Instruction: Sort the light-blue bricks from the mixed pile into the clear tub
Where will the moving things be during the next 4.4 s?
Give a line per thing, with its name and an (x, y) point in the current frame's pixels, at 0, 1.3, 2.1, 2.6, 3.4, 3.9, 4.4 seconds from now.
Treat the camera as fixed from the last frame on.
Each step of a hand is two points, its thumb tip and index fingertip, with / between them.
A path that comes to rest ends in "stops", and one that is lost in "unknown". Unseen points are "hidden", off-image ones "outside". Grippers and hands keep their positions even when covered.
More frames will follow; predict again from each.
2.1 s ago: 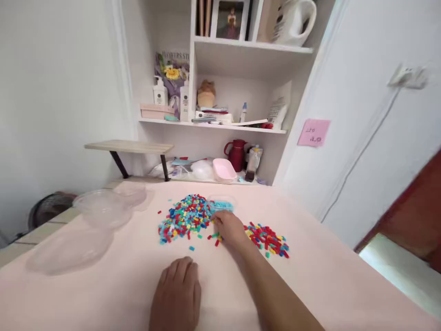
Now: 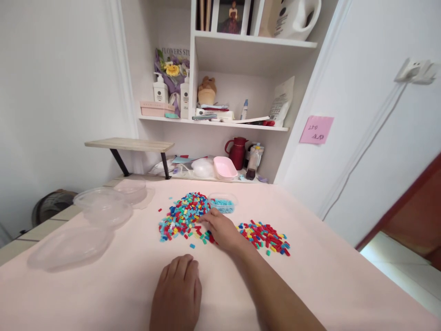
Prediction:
right hand: (208, 225)/(198, 223) (195, 232)/(189, 234) (206, 227)/(195, 229) (205, 227)/(196, 228) (219, 201)/(217, 199) (220, 208)/(213, 209) (213, 220)/(204, 223)

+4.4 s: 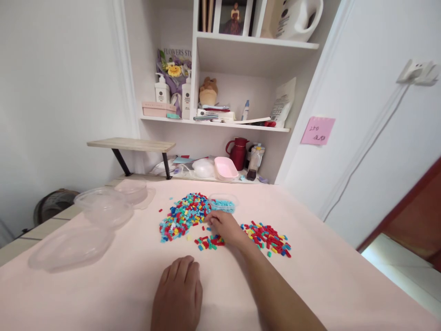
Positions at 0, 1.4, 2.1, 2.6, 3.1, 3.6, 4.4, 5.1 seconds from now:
right hand: (214, 221)/(204, 223) (241, 226)/(235, 227) (216, 217)/(209, 214) (211, 225)/(196, 220) (215, 219)/(206, 215) (218, 219)/(211, 216) (218, 223)/(210, 224) (220, 223)/(213, 217)

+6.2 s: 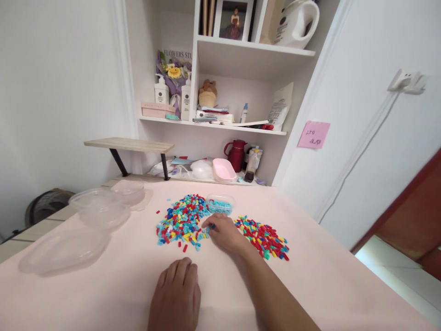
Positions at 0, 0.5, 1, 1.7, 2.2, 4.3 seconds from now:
left hand: (189, 280)/(198, 270) (188, 281)/(198, 271) (189, 280)/(198, 271) (188, 280)/(198, 272) (190, 285)/(197, 273) (191, 269)/(195, 255)
right hand: (214, 231)/(202, 228) (215, 231)/(206, 231) (229, 202)/(226, 198) (213, 231)/(204, 230) (211, 242)/(205, 234) (205, 289)/(204, 252)

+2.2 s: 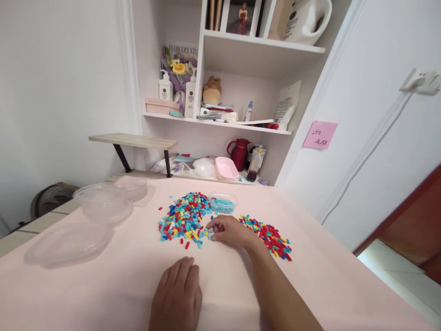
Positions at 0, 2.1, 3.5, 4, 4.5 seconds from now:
left hand: (192, 281)/(200, 269) (192, 265)/(197, 251) unknown
right hand: (213, 240)/(207, 231) (206, 286)/(206, 249) (272, 285)/(263, 265) (251, 218)/(239, 225) (222, 210)/(217, 208)

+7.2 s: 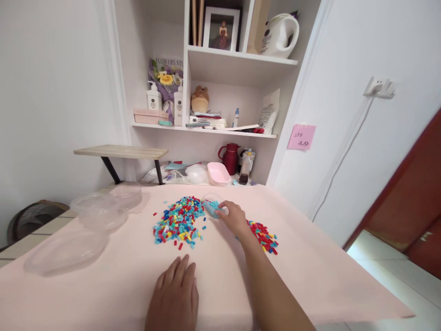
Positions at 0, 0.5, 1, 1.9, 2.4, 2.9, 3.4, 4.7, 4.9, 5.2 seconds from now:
right hand: (218, 213)/(218, 212) (222, 221)/(218, 219) (207, 219)/(203, 221) (211, 208)/(210, 207) (223, 203)/(223, 202) (201, 229)/(196, 230) (197, 252)/(191, 247) (209, 214)/(203, 214) (203, 227)/(194, 226) (202, 230)/(191, 231)

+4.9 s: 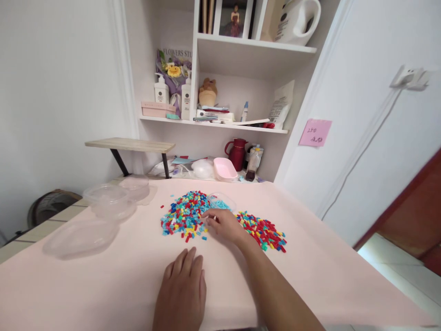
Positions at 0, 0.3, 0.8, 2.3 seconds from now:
right hand: (209, 220)/(200, 219) (209, 224)/(198, 224) (203, 234)/(196, 231) (214, 211)/(207, 211)

